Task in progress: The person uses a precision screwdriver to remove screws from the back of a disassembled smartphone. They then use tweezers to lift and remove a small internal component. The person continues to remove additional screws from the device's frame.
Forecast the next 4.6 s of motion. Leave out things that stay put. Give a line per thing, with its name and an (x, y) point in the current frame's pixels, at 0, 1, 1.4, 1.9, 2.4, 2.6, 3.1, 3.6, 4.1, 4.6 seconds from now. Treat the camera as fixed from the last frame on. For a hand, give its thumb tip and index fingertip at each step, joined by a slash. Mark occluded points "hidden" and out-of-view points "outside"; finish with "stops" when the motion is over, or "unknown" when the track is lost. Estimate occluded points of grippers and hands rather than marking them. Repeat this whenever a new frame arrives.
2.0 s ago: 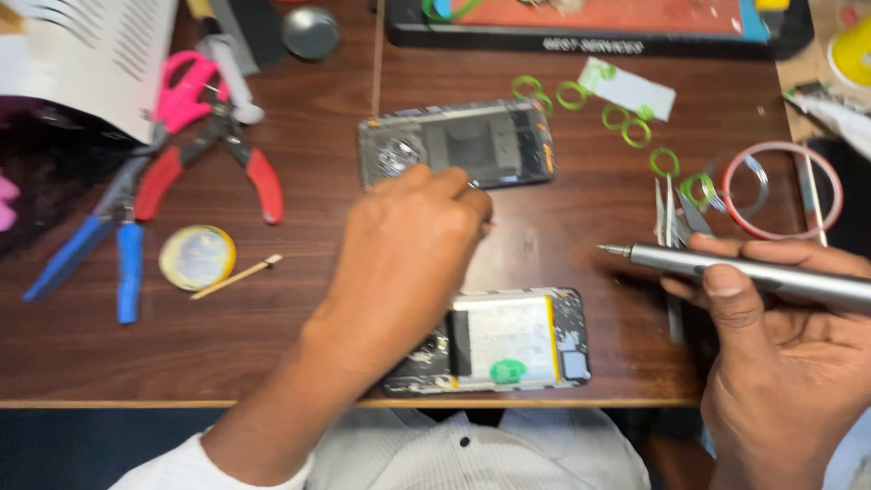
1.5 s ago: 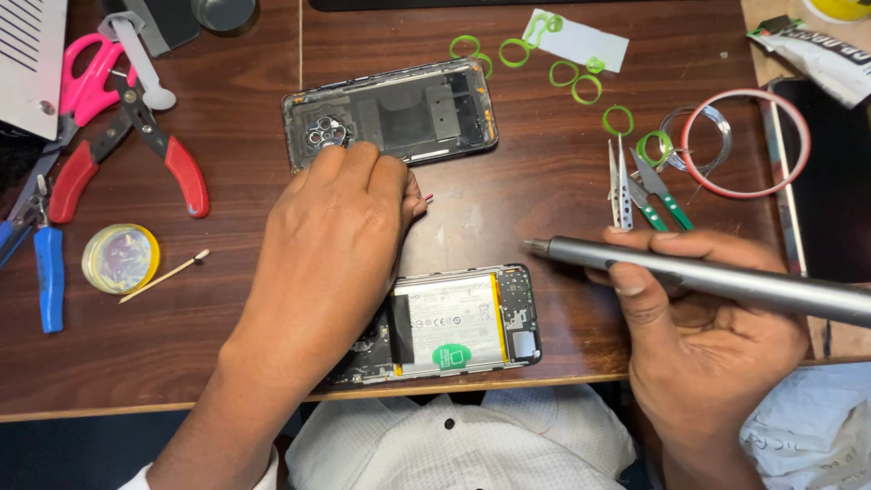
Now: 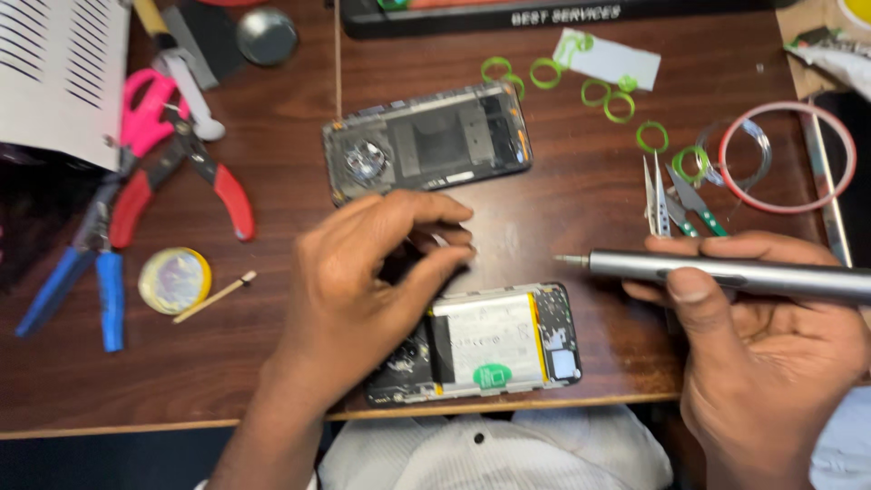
silver precision screwdriver: (721, 274) (696, 270) (718, 280) (731, 335) (719, 319) (722, 293) (730, 305) (740, 284) (771, 275) (765, 294)
left hand: (468, 249)/(456, 215) (489, 266)/(475, 218) (503, 284)/(489, 201) (498, 254)/(483, 210) (507, 258)/(490, 217) (506, 256)/(488, 215) (506, 261)/(497, 230) (526, 306)/(520, 289) (482, 266)/(478, 254) (478, 266)/(473, 251)
right hand: (668, 256)/(704, 233) (613, 262)/(656, 237) (672, 274)/(720, 254) (670, 341)/(711, 300) (648, 335)/(672, 287) (644, 326)/(664, 277) (671, 311)/(711, 261) (673, 287)/(727, 262) (772, 265)/(807, 255) (775, 282)/(814, 265)

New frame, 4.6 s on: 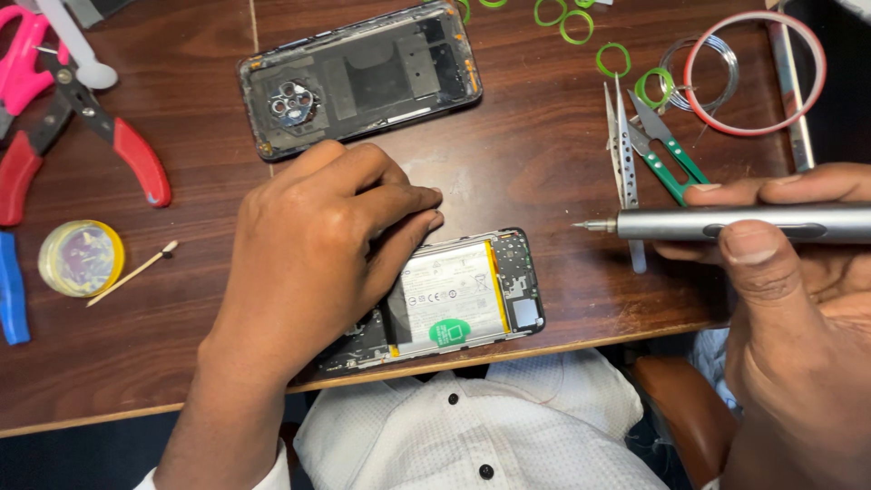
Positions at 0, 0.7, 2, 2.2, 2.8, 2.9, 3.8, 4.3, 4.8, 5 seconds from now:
silver precision screwdriver: (728, 223) (700, 280) (691, 247) (694, 251) (684, 268) (682, 270) (682, 282) (683, 271) (677, 245) (699, 237)
left hand: (433, 219)/(426, 203) (439, 215)/(432, 204) (361, 181)/(347, 174) (349, 206)/(333, 200) (472, 287)/(447, 251) (473, 289)/(450, 250) (479, 289)/(463, 245) (488, 289)/(464, 245) (504, 292)/(471, 219) (469, 276)/(434, 211)
right hand: (738, 209)/(777, 189) (643, 299)/(675, 264) (682, 248)/(721, 213) (679, 252)/(718, 218) (641, 271)/(683, 242) (633, 271)/(676, 238) (622, 278)/(667, 248) (625, 273)/(664, 242) (625, 252)/(647, 222) (649, 238)/(678, 215)

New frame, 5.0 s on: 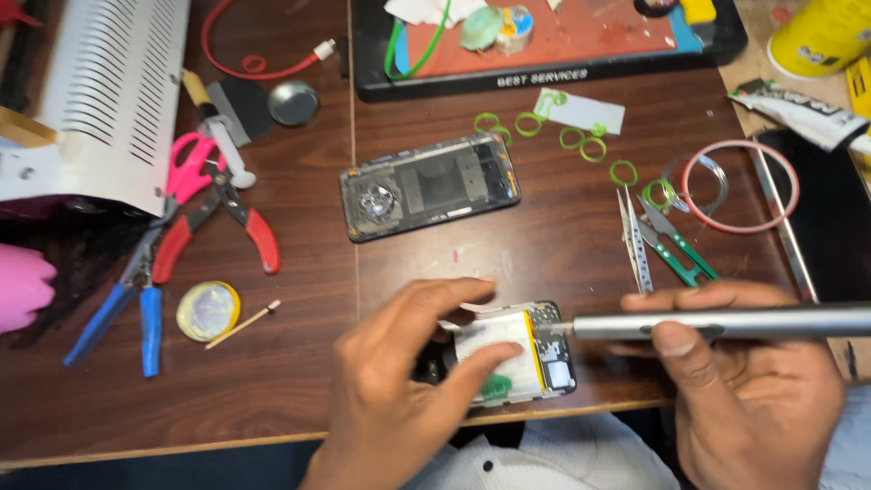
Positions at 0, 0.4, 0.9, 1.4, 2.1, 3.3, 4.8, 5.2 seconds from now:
silver precision screwdriver: (710, 324) (719, 349) (704, 346) (692, 324) (700, 298) (707, 335) (724, 314) (697, 297)
left hand: (509, 349)/(482, 293) (436, 327)/(423, 304) (440, 326)/(431, 306) (449, 330)/(440, 307) (453, 328)/(444, 305) (462, 343)/(454, 325) (416, 285)/(417, 272) (430, 270)/(429, 266)
right hand: (666, 322)/(690, 303) (655, 346)/(680, 317) (643, 348)/(664, 314) (632, 341)/(642, 306) (630, 336)/(642, 295) (682, 327)/(721, 297) (660, 302)/(702, 281) (661, 288)/(695, 277)

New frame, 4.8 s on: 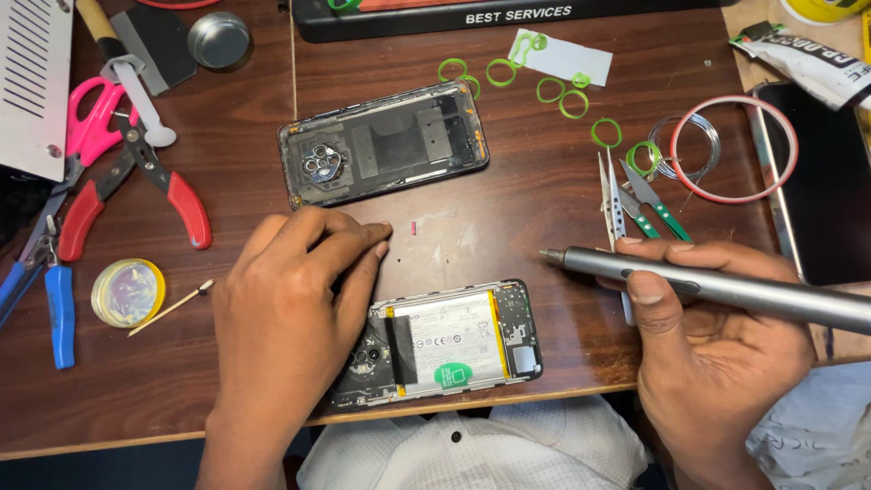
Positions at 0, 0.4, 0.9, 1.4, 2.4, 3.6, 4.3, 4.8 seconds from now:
silver precision screwdriver: (708, 286) (681, 273) (693, 270) (690, 267) (561, 203) (534, 180) stops
left hand: (378, 251)/(379, 237) (393, 235)/(392, 231) (428, 268)/(430, 259) (432, 242)/(435, 236) (272, 223)/(267, 219) (408, 411)/(368, 292) (410, 369)/(382, 279) (410, 373)/(383, 285)
right hand: (640, 270)/(685, 248) (641, 255)/(678, 243) (641, 251)/(670, 232) (643, 245)/(668, 230) (584, 226)/(617, 163) unknown

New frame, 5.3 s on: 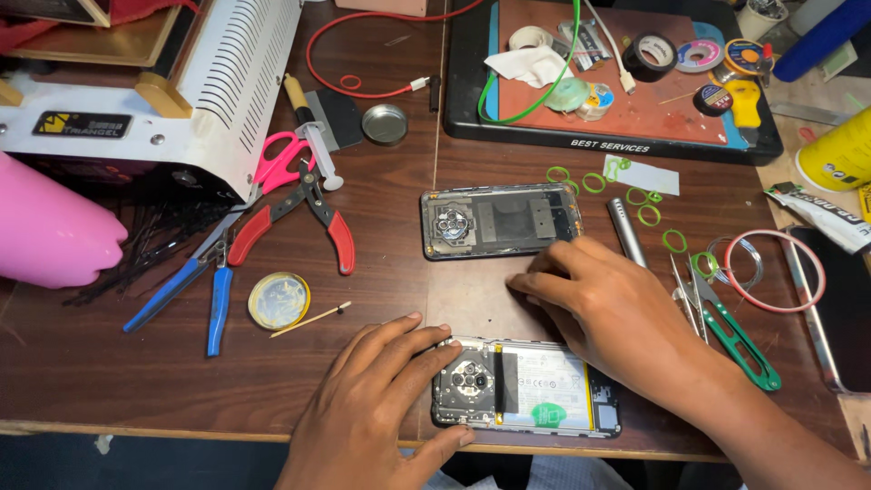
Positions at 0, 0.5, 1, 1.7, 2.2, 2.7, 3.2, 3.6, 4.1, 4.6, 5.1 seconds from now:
black phone back cover: (499, 220) (502, 222) (523, 229) (503, 320) (506, 339) (495, 349) (426, 379) (413, 433) (430, 458) (432, 479) (448, 487)
tiny pink phone button: (514, 288) (514, 288) (514, 288) (514, 288) (514, 288) (514, 288) (514, 288) (508, 317) (500, 361) (490, 415) (496, 419)
left hand: (466, 437)/(451, 351) (465, 438)/(449, 351) (456, 424)/(433, 331) (481, 394)/(415, 252) (464, 404)/(408, 265) (447, 384)/(404, 277) (370, 419)/(352, 287) (360, 444)/(388, 338) (397, 431)/(418, 363) (413, 455)/(436, 373) outside/(452, 387)
right hand: (556, 315)/(529, 290) (578, 275)/(567, 246) (581, 284)/(590, 274) (588, 390)/(591, 367) (620, 440)/(607, 389) (614, 432)/(623, 400) (624, 346)/(627, 317) (541, 312)/(544, 295) (505, 418)/(512, 400) (507, 426)/(516, 407) (512, 422)/(524, 410)

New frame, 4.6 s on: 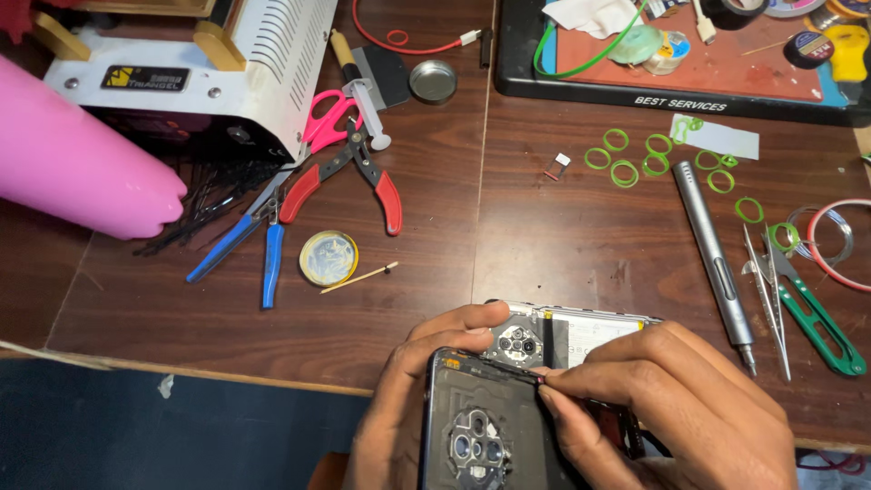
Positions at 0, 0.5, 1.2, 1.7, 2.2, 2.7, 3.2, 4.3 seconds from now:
black phone back cover: (493, 433) (514, 440) (528, 444) (529, 443) (517, 445) (528, 449) (545, 457) (538, 455)
tiny pink phone button: (540, 380) (547, 384) (556, 386) (560, 389) hidden hidden hidden hidden
left hand: (466, 411)/(485, 335) (479, 449)/(501, 349) (459, 429)/(512, 353) (491, 466)/(517, 354) (498, 444)/(511, 357) (496, 467)/(511, 354) (494, 485)/(527, 365) outside/(522, 349)
right hand: (554, 393)/(565, 374) (559, 390)/(574, 378) (577, 402)/(575, 379) (584, 401)/(589, 371) (573, 412)/(581, 379) (586, 420)/(594, 377) (586, 412)/(592, 390) (586, 397)/(596, 383)

